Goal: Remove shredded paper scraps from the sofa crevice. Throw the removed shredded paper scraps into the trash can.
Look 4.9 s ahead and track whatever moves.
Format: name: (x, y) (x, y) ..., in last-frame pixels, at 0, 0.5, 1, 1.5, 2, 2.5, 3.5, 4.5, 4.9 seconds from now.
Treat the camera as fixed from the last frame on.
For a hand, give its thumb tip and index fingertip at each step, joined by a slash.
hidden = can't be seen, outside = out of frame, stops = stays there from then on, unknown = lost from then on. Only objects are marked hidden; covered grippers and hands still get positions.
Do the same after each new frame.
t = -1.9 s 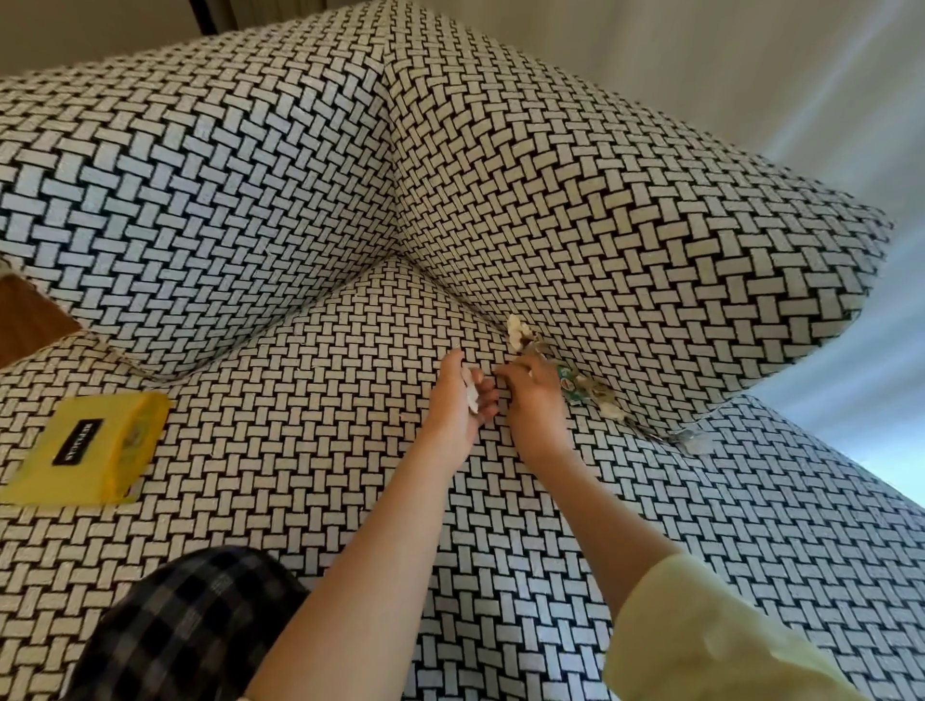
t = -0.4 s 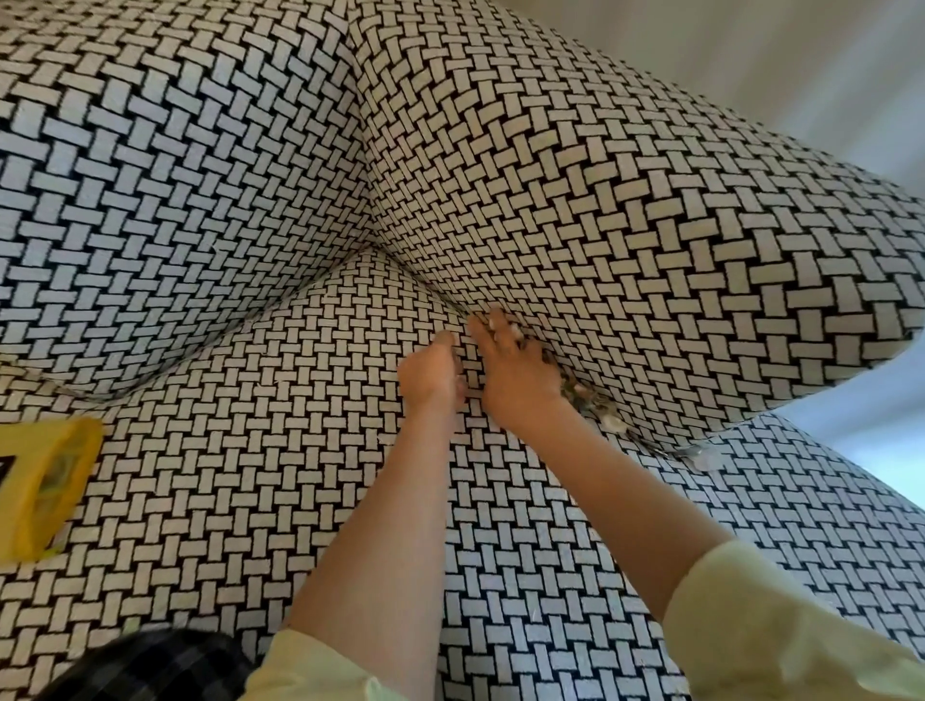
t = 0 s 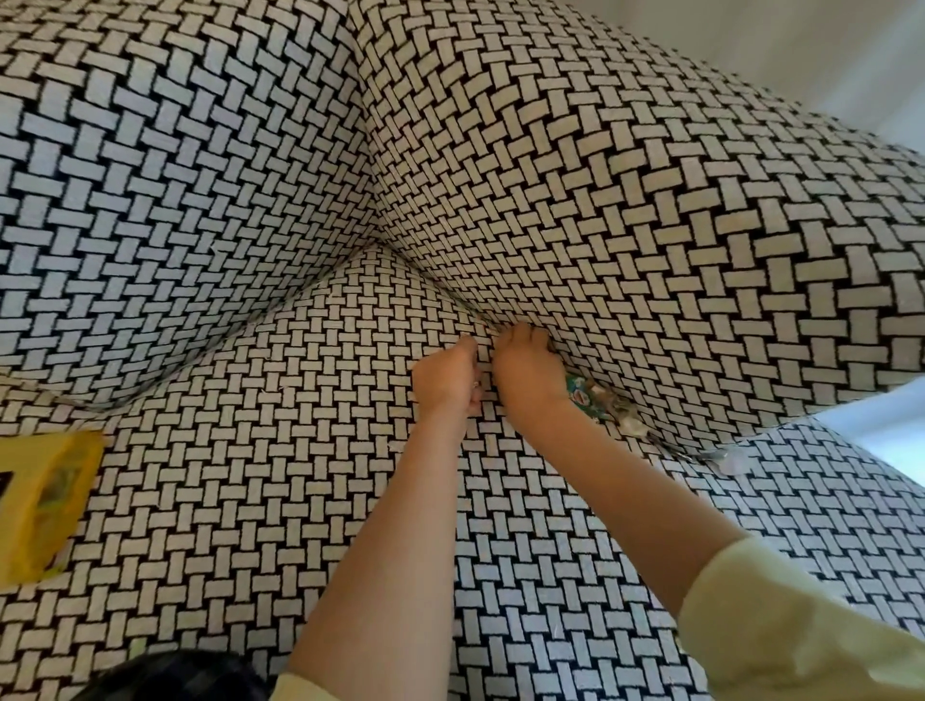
bunch of paper scraps with green wrapper: (581, 392) (502, 323) (526, 353) (512, 402) (522, 427) (530, 449) (582, 470) (391, 475) outside
left hand: (473, 347)/(480, 360) (475, 353)/(476, 367) (475, 354)/(476, 367) (492, 354)/(511, 371) (502, 376)/(550, 385) (538, 420)/(531, 432) (579, 454)/(582, 466) (360, 407)/(418, 423) outside
right hand: (516, 356)/(513, 326) (514, 342)/(502, 324) (540, 372)/(520, 344) (522, 364)/(502, 379) (493, 390)/(494, 363) (544, 406)/(539, 350) (617, 428)/(567, 444) (451, 402)/(384, 411) (67, 398)/outside

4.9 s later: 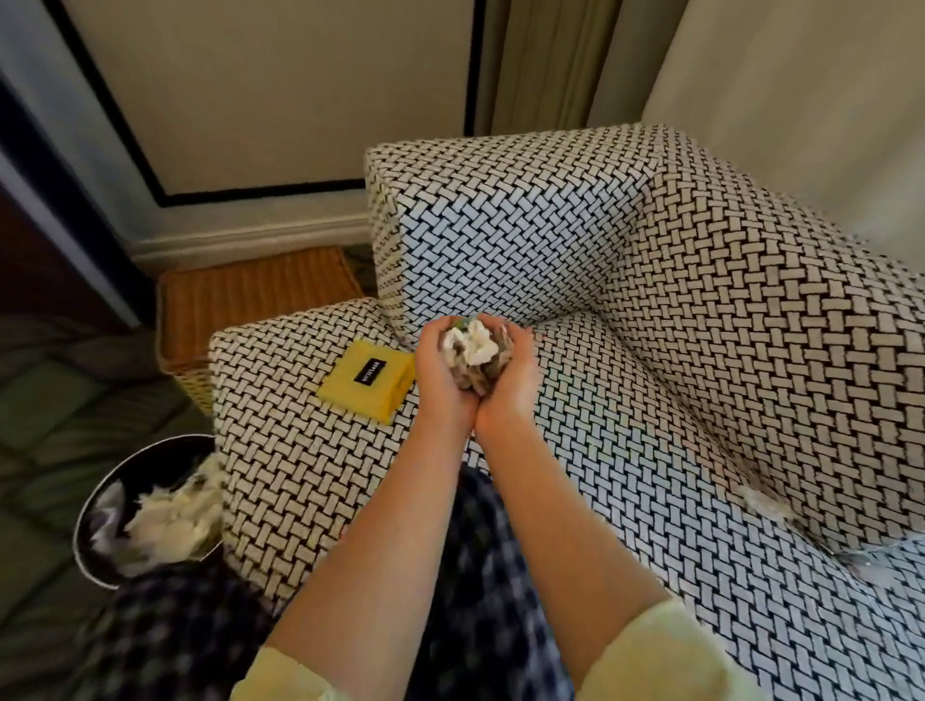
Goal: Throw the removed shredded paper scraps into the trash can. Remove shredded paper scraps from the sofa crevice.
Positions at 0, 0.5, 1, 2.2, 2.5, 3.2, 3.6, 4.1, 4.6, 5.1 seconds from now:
bunch of paper scraps with green wrapper: (476, 354) (281, 384) (158, 479) (182, 500) (182, 500) (182, 500) (182, 500) hidden hidden hidden
bunch of white paper scraps: (773, 509) (773, 509) (773, 509) (773, 509) (773, 509) (773, 509) (773, 509) (773, 509) (769, 505) (800, 531)
left hand: (457, 318)/(481, 324) (257, 358)/(268, 362) (122, 433)/(160, 441) (128, 484)/(147, 479) (166, 465)/(175, 463) (320, 367)/(326, 360) (497, 354)/(506, 351) (709, 427)/(728, 424) (781, 494)/(753, 452) (808, 526)/(747, 449)
right hand: (501, 327)/(471, 323) (306, 359)/(269, 370) (133, 465)/(142, 455) (187, 462)/(181, 473) (185, 434)/(174, 446) (349, 363)/(329, 356) (515, 380)/(500, 371) (713, 437)/(702, 426) (825, 566)/(836, 532) (830, 545)/(871, 537)

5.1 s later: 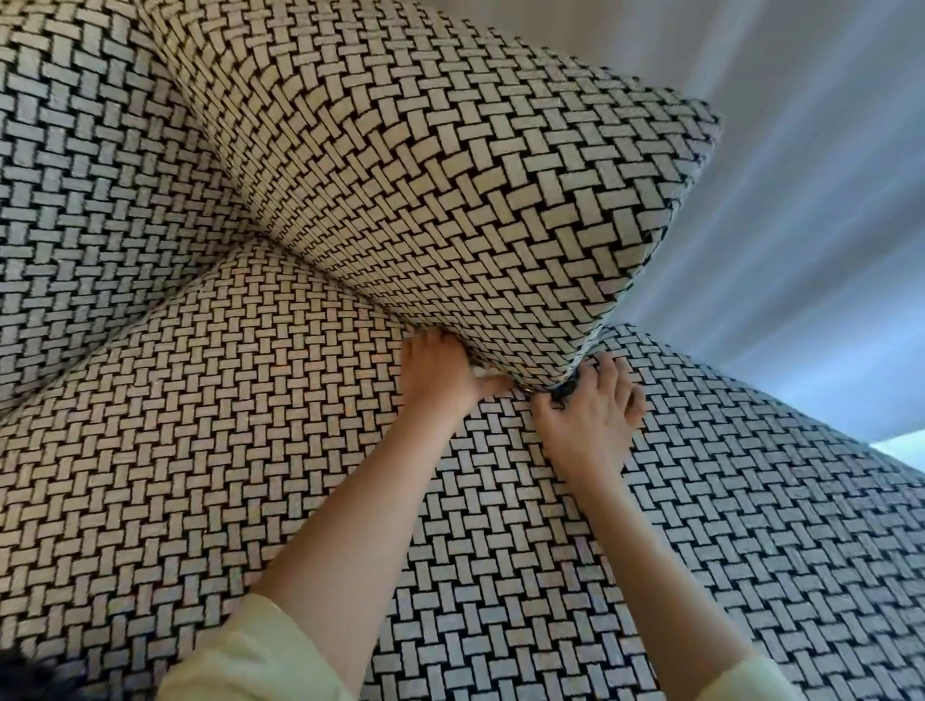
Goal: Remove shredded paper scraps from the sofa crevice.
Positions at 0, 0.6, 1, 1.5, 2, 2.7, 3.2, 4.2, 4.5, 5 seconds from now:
bunch of white paper scraps: (517, 386) (563, 394) (482, 378) (502, 417) (500, 438) (589, 401) (576, 401) (593, 389) (595, 385) (580, 407)
left hand: (520, 379)/(456, 323) (499, 362)/(469, 349) (504, 382)/(496, 387) (511, 401)/(496, 429) (503, 396)/(505, 389) (484, 371)/(442, 321) (450, 382)/(475, 353) (477, 416)/(509, 360) (496, 414)/(502, 358) (524, 434)/(520, 376)
right hand: (542, 388)/(579, 355) (546, 394)/(575, 374) (546, 393)/(576, 373) (497, 426)/(518, 394) (476, 445)/(497, 379) (566, 386)/(563, 418) (557, 391)/(550, 398) (579, 365)/(584, 358) (583, 377)/(595, 381) (574, 390)/(569, 397)

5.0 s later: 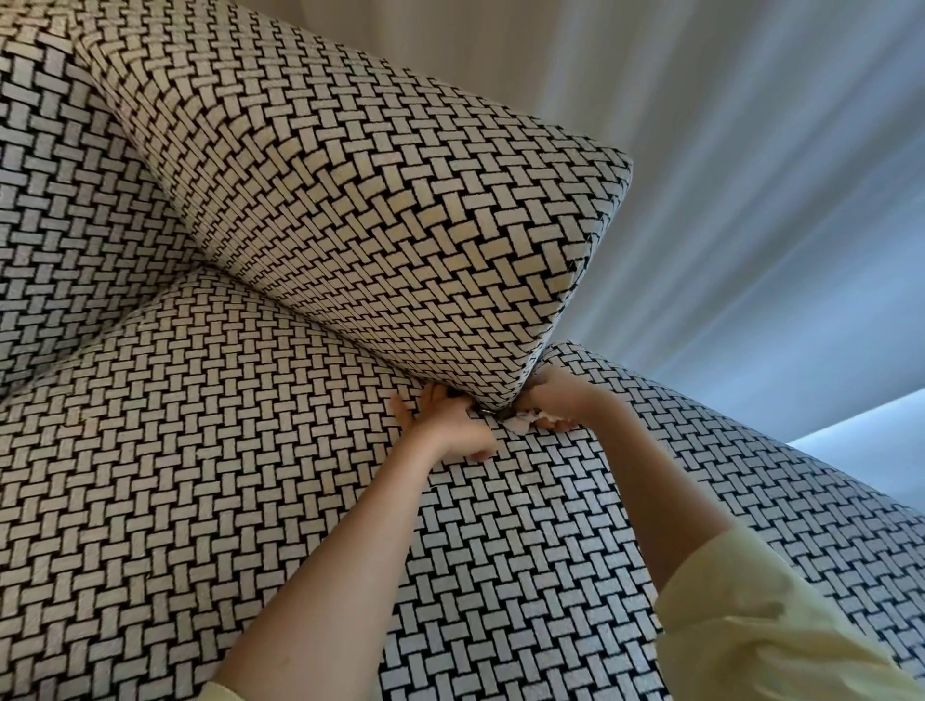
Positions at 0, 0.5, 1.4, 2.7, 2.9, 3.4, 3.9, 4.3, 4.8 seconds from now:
bunch of white paper scraps: (529, 421) (518, 429) (521, 436) (498, 482) stops
left hand: (478, 450)/(473, 395) (474, 456)/(487, 394) (462, 455)/(480, 403) (479, 404)/(452, 365) (489, 396)/(450, 360) (481, 403)/(456, 365) (433, 382)/(412, 371) (428, 380)/(398, 343) (417, 378)/(415, 362)
right hand: (524, 405)/(519, 412) (504, 409)/(502, 428) (530, 400)/(526, 417) (517, 410)/(518, 416) (508, 419)/(502, 419) (504, 408)/(507, 410) (491, 407)/(499, 402) (498, 403)/(500, 410) (495, 404)/(496, 373)

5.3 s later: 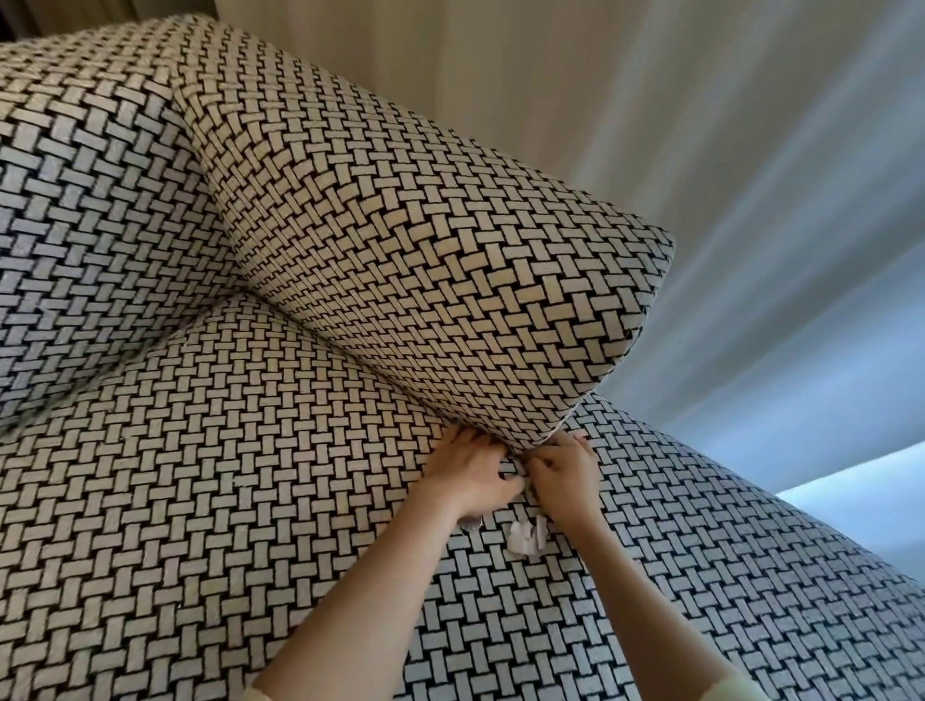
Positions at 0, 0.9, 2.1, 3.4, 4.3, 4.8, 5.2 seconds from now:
bunch of white paper scraps: (528, 535) (490, 526) hidden (468, 561) (419, 539) (392, 528) (389, 542)
left hand: (528, 473)/(509, 438) (465, 517)/(495, 468) (460, 477)/(503, 500) (466, 555)/(473, 550) (439, 490)/(449, 520) (416, 521)/(438, 484) (407, 474)/(446, 485)
right hand: (535, 453)/(521, 462) (464, 536)/(484, 468) (459, 499)/(455, 462) (483, 555)/(484, 532) (436, 547)/(416, 551) (421, 531)/(421, 481) (414, 514)/(419, 467)

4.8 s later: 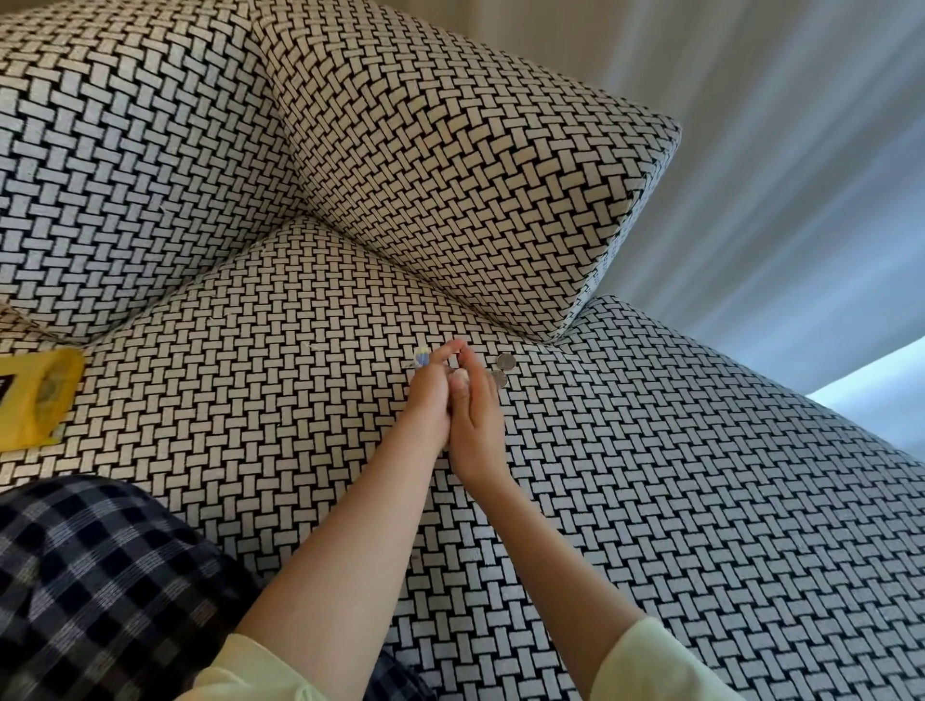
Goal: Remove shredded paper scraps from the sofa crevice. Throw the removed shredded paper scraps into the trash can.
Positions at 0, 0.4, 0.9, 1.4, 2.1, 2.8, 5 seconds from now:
bunch of white paper scraps: (437, 369) (435, 375) (433, 384) (432, 397) (374, 374) hidden outside
silver coin: (504, 361) (504, 361) (506, 362) hidden hidden (162, 351) hidden
silver coin: (499, 379) (499, 379) (499, 379) (499, 379) (405, 356) (169, 355) hidden
left hand: (455, 373)/(472, 347) (448, 333)/(479, 346) (428, 316)/(447, 360) (431, 373)/(446, 379) (379, 336)/(392, 348) (79, 335)/(83, 350) outside
right hand: (460, 370)/(459, 341) (454, 355)/(457, 335) (505, 362)/(508, 356) (553, 371)/(543, 354) (397, 343)/(396, 363) (161, 337)/(132, 344) outside

